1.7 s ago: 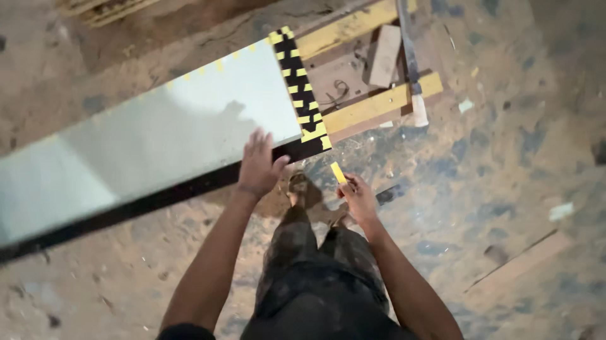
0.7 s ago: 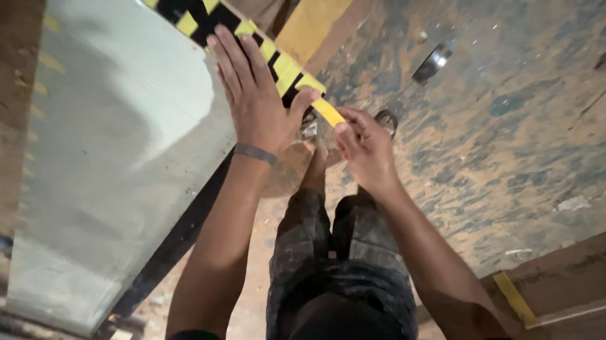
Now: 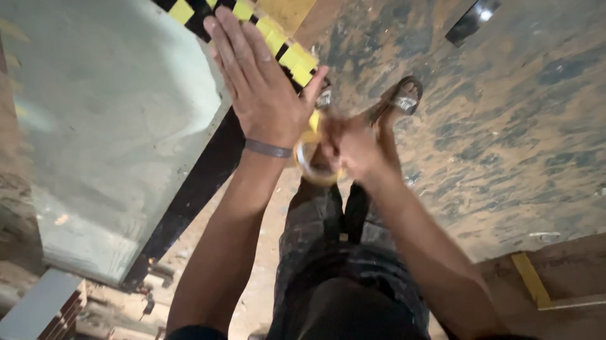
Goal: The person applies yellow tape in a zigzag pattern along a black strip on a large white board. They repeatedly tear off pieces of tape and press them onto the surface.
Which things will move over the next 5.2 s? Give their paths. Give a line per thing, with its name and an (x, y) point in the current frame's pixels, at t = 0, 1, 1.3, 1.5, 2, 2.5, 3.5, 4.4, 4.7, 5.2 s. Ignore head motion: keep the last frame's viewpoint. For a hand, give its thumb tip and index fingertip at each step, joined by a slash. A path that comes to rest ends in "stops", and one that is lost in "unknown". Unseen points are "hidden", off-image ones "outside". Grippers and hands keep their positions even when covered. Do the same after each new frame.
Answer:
yellow tape roll: (319, 156) (306, 132) (311, 133) (298, 201) (288, 155) (279, 151) (288, 175) (279, 219) (282, 192) (256, 175)
left hand: (321, 74)/(240, 26) (282, 102)/(214, 60) (300, 104)/(226, 67) (305, 101)/(228, 61) (223, 110)/(201, 75) (257, 130)/(226, 95) (222, 130)/(188, 94) (262, 154)/(205, 123) (219, 152)/(164, 119) (229, 171)/(188, 138)
right hand: (323, 132)/(319, 137) (306, 126)/(303, 114) (312, 108)/(307, 118) (302, 174)/(298, 172) (293, 173)/(295, 155) (283, 160)/(287, 147) (295, 191)/(296, 168) (282, 197)/(283, 182) (285, 209)/(286, 185) (257, 178)/(260, 169)

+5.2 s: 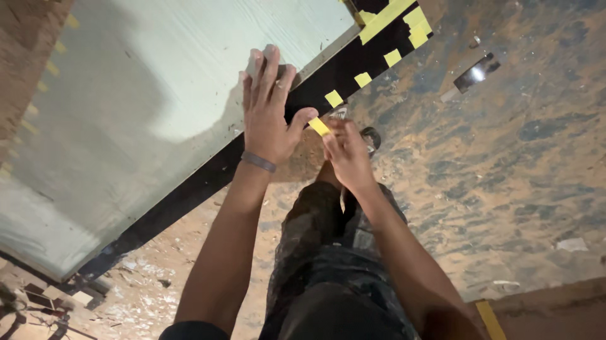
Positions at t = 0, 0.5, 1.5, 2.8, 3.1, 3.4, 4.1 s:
yellow tape roll: (324, 133) (305, 195) (293, 165) (299, 206) (269, 179) (273, 168) (279, 226)
left hand: (318, 112)/(292, 66) (330, 112)/(290, 72) (161, 215)/(139, 206) (275, 128)/(264, 108) (242, 157)/(235, 128) (258, 156)/(237, 129) (258, 147)/(235, 130)
right hand: (327, 135)/(329, 128) (316, 167)/(311, 169) (296, 179)/(303, 167) (297, 214)/(299, 195) (272, 191)/(278, 179) (278, 170)/(279, 163) (274, 232)/(273, 212)

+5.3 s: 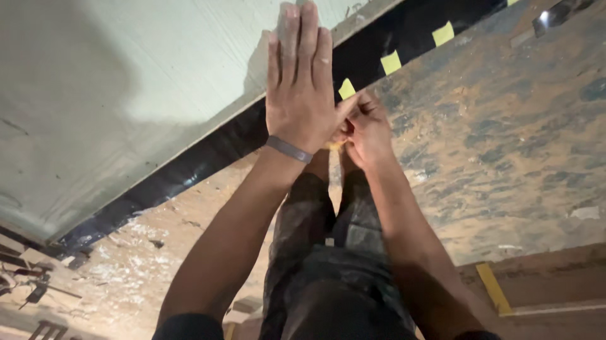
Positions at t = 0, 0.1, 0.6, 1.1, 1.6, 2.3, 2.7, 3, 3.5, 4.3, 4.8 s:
yellow tape roll: (334, 140) (311, 180) (336, 142) (317, 127) (289, 203) (288, 151) (287, 155) (265, 177) (292, 209) (250, 162) (249, 187)
left hand: (362, 95)/(316, 33) (365, 94)/(317, 31) (310, 62)/(302, 35) (321, 103)/(291, 47) (331, 109)/(288, 48) (268, 129)/(246, 85) (286, 140)/(250, 83) (283, 135)/(249, 81) (279, 139)/(242, 86) (227, 153)/(205, 121) (254, 150)/(209, 116)
right hand: (345, 108)/(342, 113) (338, 136)/(332, 148) (341, 162)/(346, 145) (322, 121)/(323, 115) (293, 176)/(291, 180) (290, 166)/(295, 153) (287, 133)/(283, 128) (282, 140)/(279, 147) (285, 210)/(283, 197) (255, 171)/(258, 163) (264, 167)/(254, 166)

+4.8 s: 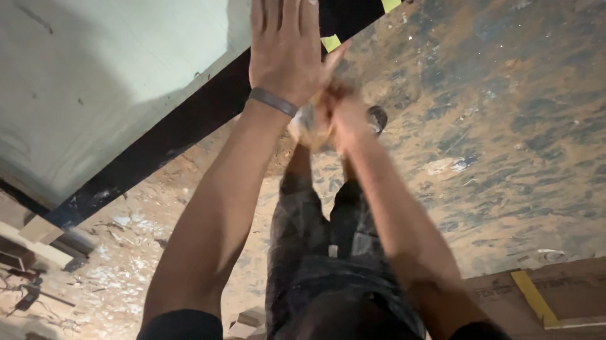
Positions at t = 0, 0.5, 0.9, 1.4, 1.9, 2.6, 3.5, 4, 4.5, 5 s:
yellow tape roll: (311, 126) (316, 118) (300, 94) (279, 152) (297, 136) (271, 118) (253, 140) (245, 134) (238, 187) (240, 162)
left hand: (349, 42)/outside (294, 23)/(288, 2) (294, 64)/(269, 22) (305, 72)/(262, 5) (257, 55)/(243, 6) (267, 91)/(235, 30) (211, 92)/(196, 49) (223, 108)/(196, 60) (235, 110)/(190, 50) (183, 110)/(178, 76)
right hand: (331, 101)/(321, 98) (315, 141)/(324, 114) (305, 103)/(306, 96) (307, 120)/(298, 121) (300, 153)/(304, 137) (274, 97)/(270, 100) (258, 154)/(259, 139) (246, 123)/(249, 121) (249, 166)/(251, 164) (244, 180)/(247, 162)

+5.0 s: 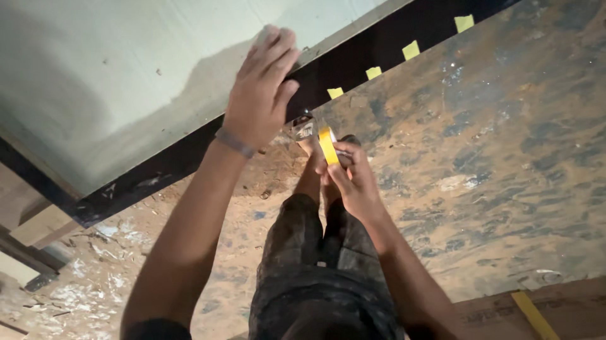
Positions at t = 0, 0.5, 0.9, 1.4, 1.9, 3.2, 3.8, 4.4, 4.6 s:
yellow tape roll: (329, 148) (305, 127) (295, 160) (324, 200) (349, 214) (183, 61) (187, 56) (186, 60) (182, 61)
left hand: (300, 81)/(300, 45) (301, 103)/(284, 65) (311, 114)/(278, 56) (273, 143)/(253, 102) (183, 293)/(160, 290) (142, 182)/(118, 174) (133, 178)/(107, 170) (140, 177)/(108, 166) (167, 165)/(135, 154)
right hand: (333, 167)/(335, 149) (307, 124)/(308, 120) (300, 137)/(298, 135) (324, 192)/(322, 190) (343, 210)/(340, 199) (186, 89)/(176, 73) (188, 83)/(175, 68) (186, 87)/(178, 71) (180, 87)/(171, 69)

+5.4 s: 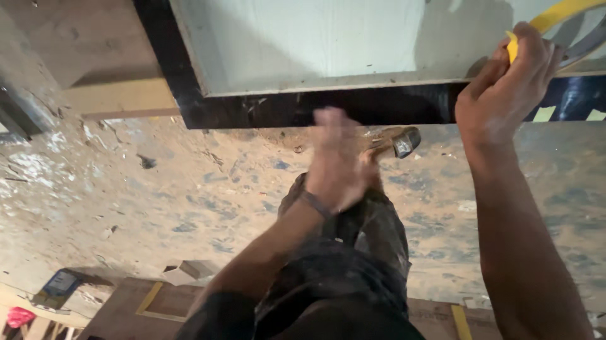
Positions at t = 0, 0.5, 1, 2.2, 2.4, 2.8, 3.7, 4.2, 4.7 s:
yellow tape roll: (562, 33) (541, 36) (544, 63) (443, 145) (424, 145) (384, 181) (409, 146) (353, 194) (402, 144)
left hand: (365, 168)/(335, 129) (272, 102)/(214, 78) (432, 200)/(429, 201) (511, 126)/(515, 79) (506, 121)/(517, 73) (518, 111)/(509, 78) (457, 128)/(459, 78) (463, 135)/(458, 83) (425, 120)/(423, 81)
right hand: (503, 51)/(517, 29) (501, 54)/(508, 32) (524, 67)/(558, 47) (463, 118)/(458, 118) (439, 127)/(437, 124) (381, 188)/(387, 168) (423, 118)/(423, 125) (349, 194)/(351, 183) (402, 158)/(406, 149)

